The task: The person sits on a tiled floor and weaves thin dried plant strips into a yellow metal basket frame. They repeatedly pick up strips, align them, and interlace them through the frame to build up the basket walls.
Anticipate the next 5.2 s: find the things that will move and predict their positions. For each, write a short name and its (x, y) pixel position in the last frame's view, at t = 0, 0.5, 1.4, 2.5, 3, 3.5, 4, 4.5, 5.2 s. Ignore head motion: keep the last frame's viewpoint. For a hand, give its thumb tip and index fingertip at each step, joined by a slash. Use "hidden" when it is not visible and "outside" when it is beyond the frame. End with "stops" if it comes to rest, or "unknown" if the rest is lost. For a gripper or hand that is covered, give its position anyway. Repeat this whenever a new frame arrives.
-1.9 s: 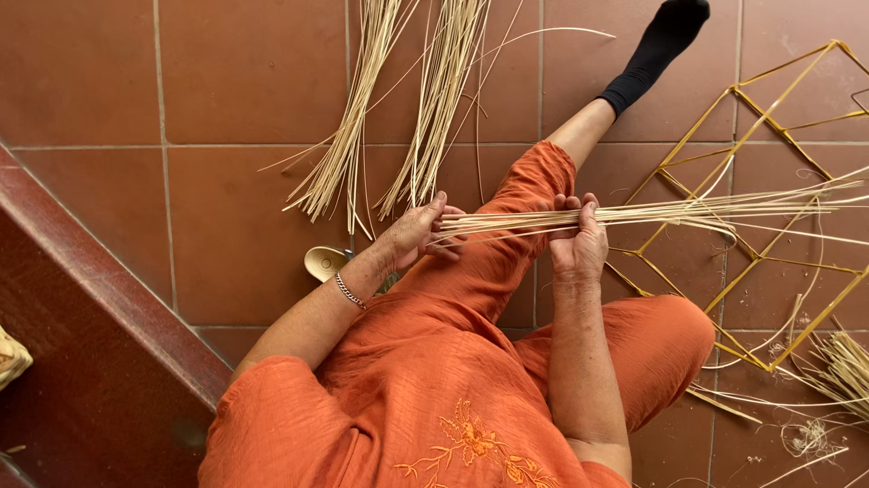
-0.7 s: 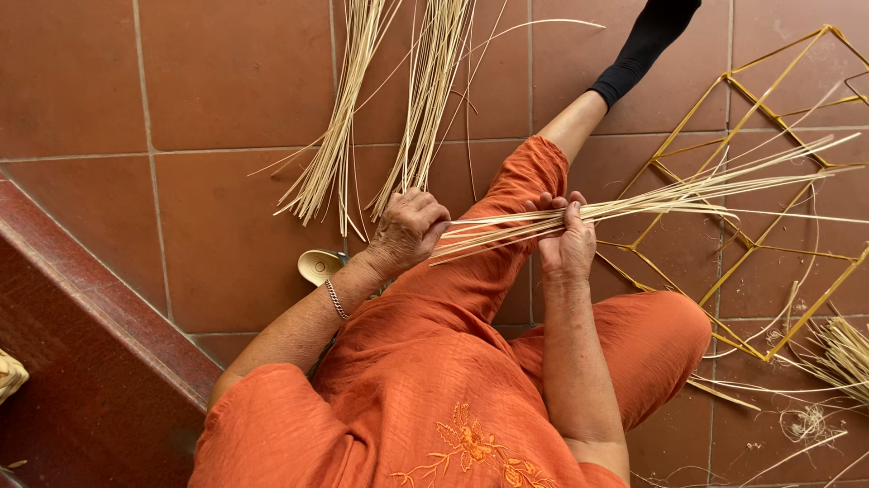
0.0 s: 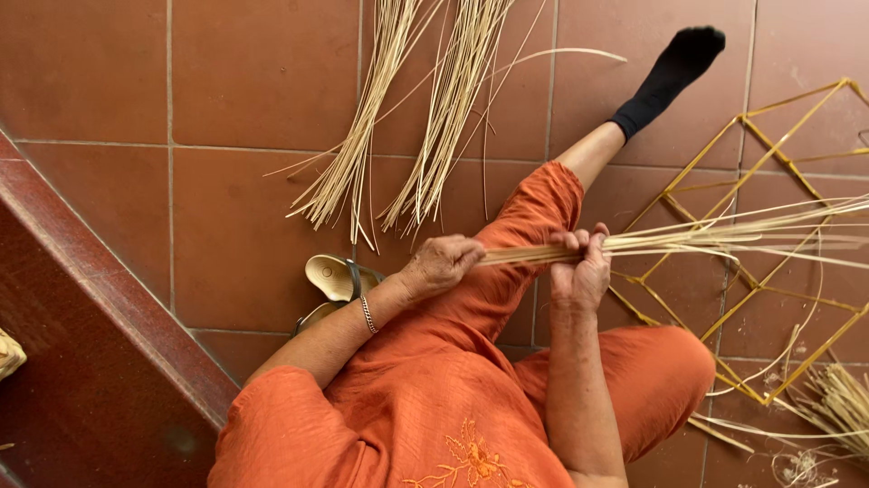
bundle of dried plant strips: (652, 241) (645, 236) (645, 227) (640, 217) (641, 217) (632, 219) (634, 216) (646, 212) (645, 222)
single dried plant strip: hidden hidden hidden hidden hidden hidden hidden (486, 41) (633, 166)
left hand: (484, 254)/(484, 254) (443, 167)/(430, 149) (413, 163)/(409, 166) (474, 167)/(474, 173) (494, 168)/(482, 174) (426, 171)/(421, 172) (431, 154)/(425, 160) (446, 134)/(440, 138) (530, 223)/(528, 221)
right hand: (605, 235)/(601, 229) (634, 234)/(611, 235) (603, 237)/(586, 240) (597, 231)/(580, 233) (598, 230)/(579, 232) (594, 230)/(577, 231) (594, 229)/(577, 232) (594, 227)/(576, 224) (611, 220)/(604, 201)

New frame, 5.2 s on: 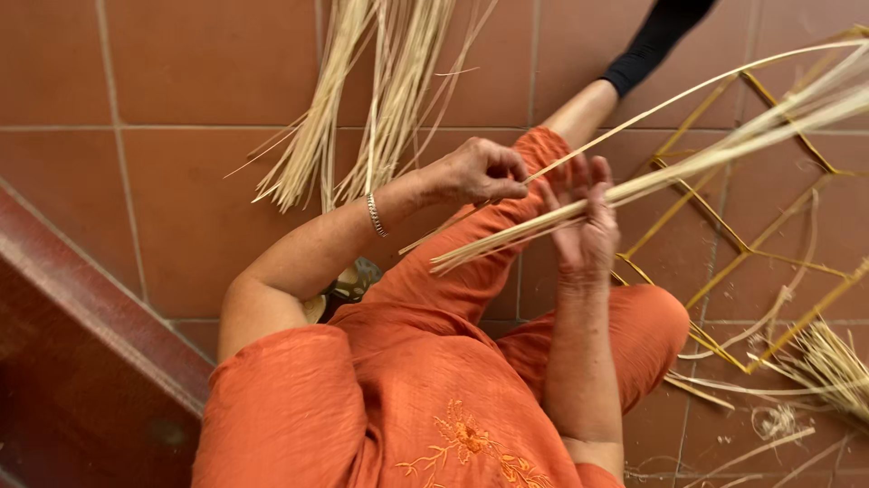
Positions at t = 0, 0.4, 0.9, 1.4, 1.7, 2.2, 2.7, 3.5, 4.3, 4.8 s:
bundle of dried plant strips: (645, 183) (638, 179) (656, 187) (681, 185) (648, 177) (645, 164) (642, 164) (662, 168) (651, 180) (661, 178)
single dried plant strip: (631, 122) (665, 141) (688, 150) hidden hidden hidden hidden hidden hidden hidden
single dried plant strip: hidden hidden hidden hidden hidden hidden (481, 20) (524, 37) (664, 142) hidden
left hand: (521, 192)/(519, 189) (534, 211)/(537, 204) (534, 208)/(521, 209) (429, 136)/(429, 142) (419, 119)/(427, 120) (411, 122)/(419, 106) (422, 124)/(421, 116) (466, 125)/(465, 127) (500, 225)/(497, 225) (505, 230)/(503, 227)
right hand: (608, 183)/(600, 162) (570, 183)/(564, 163) (573, 190)/(563, 182) (590, 201)/(577, 194) (596, 195)/(571, 185) (582, 191)/(562, 186) (579, 191)/(558, 186) (592, 187)/(578, 178) (570, 190)/(561, 174) (583, 192)/(574, 179)

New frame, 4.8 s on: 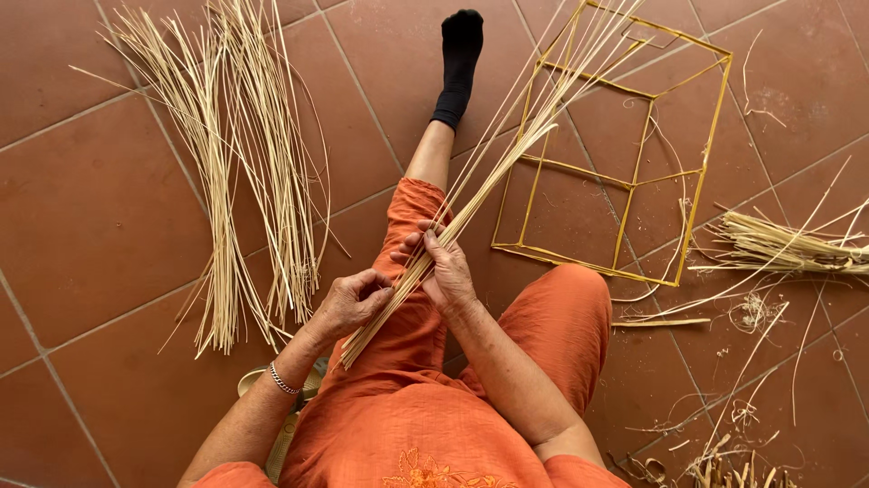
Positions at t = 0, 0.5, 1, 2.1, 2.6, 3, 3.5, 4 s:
bundle of dried plant strips: (482, 194) (493, 184) (581, 215) (516, 219) (508, 221) stops
single dried plant strip: hidden hidden hidden hidden hidden (230, 208) (153, 189) (246, 183)
left hand: (390, 292)/(390, 290) (388, 287)/(390, 282) (389, 250)/(419, 265) (336, 220)/(315, 223) (297, 230)/(300, 231) (265, 250)/(269, 249) (167, 218)/(171, 213) (274, 251)/(280, 246)
right hand: (431, 232)/(420, 226) (437, 220)/(426, 215) (540, 211)/(536, 199) (505, 213)/(495, 208) (498, 216)/(489, 209) stops

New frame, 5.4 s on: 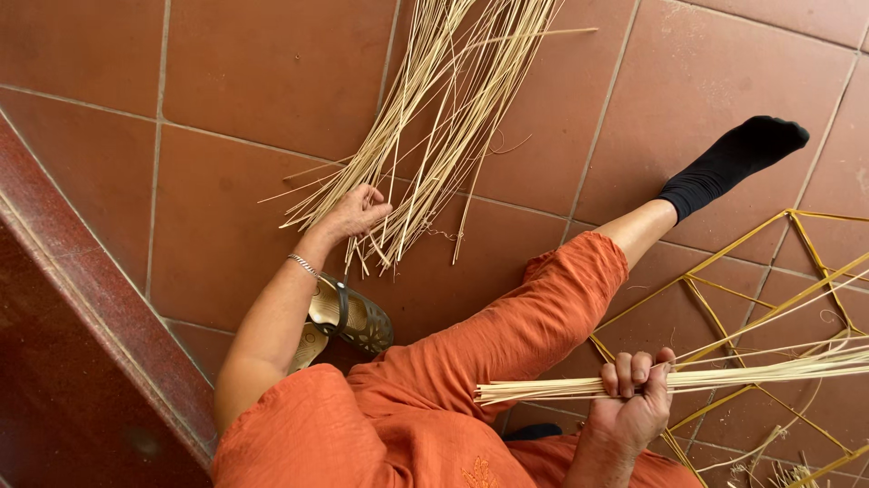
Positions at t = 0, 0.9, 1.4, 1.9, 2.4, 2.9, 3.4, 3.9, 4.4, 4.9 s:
single dried plant strip: (401, 122) (388, 126) (281, 71) (425, 169) (321, 100) (420, 111) hidden hidden hidden hidden
left hand: (388, 208)/(381, 208) (377, 188)/(382, 198) (294, 76)/(309, 78) (392, 218)/(394, 221) outside (383, 178)/(386, 184) (465, 192)/(461, 177) (426, 182)/(423, 183) (387, 174)/(390, 162) (392, 174)/(396, 176)

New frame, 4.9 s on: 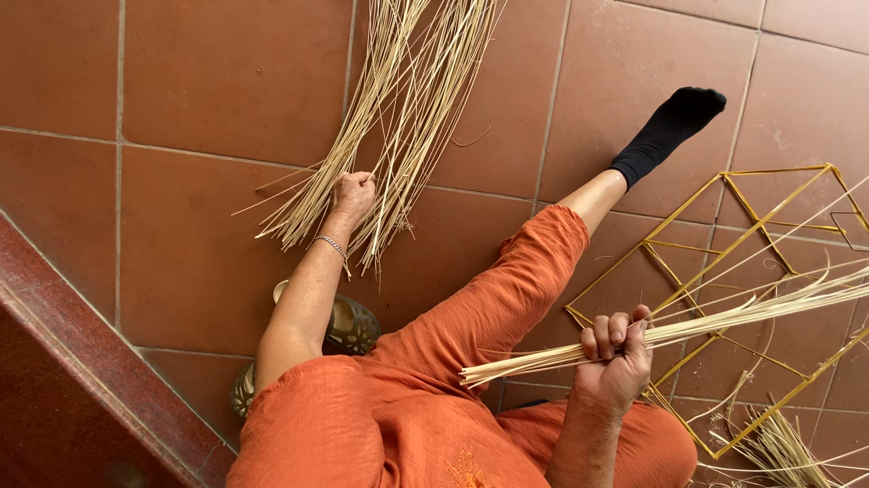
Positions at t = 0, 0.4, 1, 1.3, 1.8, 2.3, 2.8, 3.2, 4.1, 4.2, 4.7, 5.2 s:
bundle of dried plant strips: (665, 333) (668, 338) (685, 346) (711, 337) (747, 353) (764, 388) (778, 444) (779, 469) (813, 373) (804, 350) (667, 277) (663, 281)
single dried plant strip: hidden (417, 101) (437, 114) (521, 143) (689, 318) (721, 375) (688, 409) (700, 420) hidden hidden hidden hidden
left hand: (371, 178)/(376, 180) (370, 171)/(369, 167) (350, 192)/(358, 192) (418, 230)/(428, 229) (512, 327)/(523, 325) (617, 365)/(650, 331) (563, 246)/(565, 249) (540, 330)/(560, 322) (633, 352)/(652, 327) (651, 341)/(667, 307) (620, 303)/(628, 298) (604, 300)/(606, 296)
right hand: (647, 323)/(641, 310) (645, 325)/(640, 313) (658, 331)/(650, 322) (654, 326)/(649, 313) (677, 341)/(684, 323) (688, 372)/(691, 359) (712, 416)/(718, 403) (753, 446)/(758, 433) (776, 395)/(714, 391) (754, 390)/(721, 372) (636, 346)/(621, 342) (628, 344)/(609, 344)

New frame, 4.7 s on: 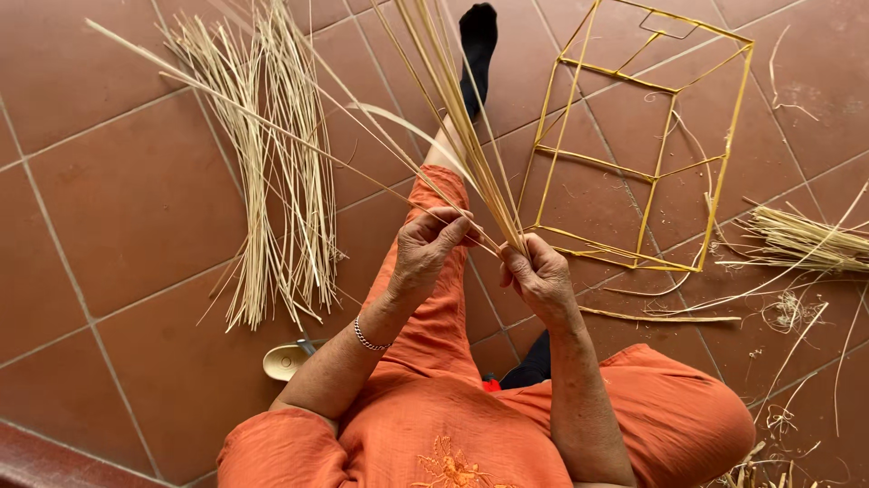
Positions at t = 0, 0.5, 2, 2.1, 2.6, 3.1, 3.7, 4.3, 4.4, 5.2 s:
bundle of dried plant strips: (486, 183) (487, 187) (446, 199) (444, 199) (438, 200) (434, 202) (428, 204) (419, 205) (419, 205) (411, 203)
left hand: (459, 223)/(468, 216) (452, 229)/(453, 225) (437, 211)/(442, 205) (437, 210)/(446, 198) (433, 208)/(439, 193) (429, 209)/(432, 208) (427, 206)/(430, 206) (428, 208)/(432, 200) stops
right hand: (508, 249)/(501, 254) (501, 251)/(493, 261) (484, 267)/(469, 265) (491, 261)/(473, 263) (490, 259)/(473, 255) (488, 262)/(470, 256) (489, 261)/(469, 259) (485, 264)/(467, 259) (484, 266)/(466, 258) (477, 264)/(464, 253)

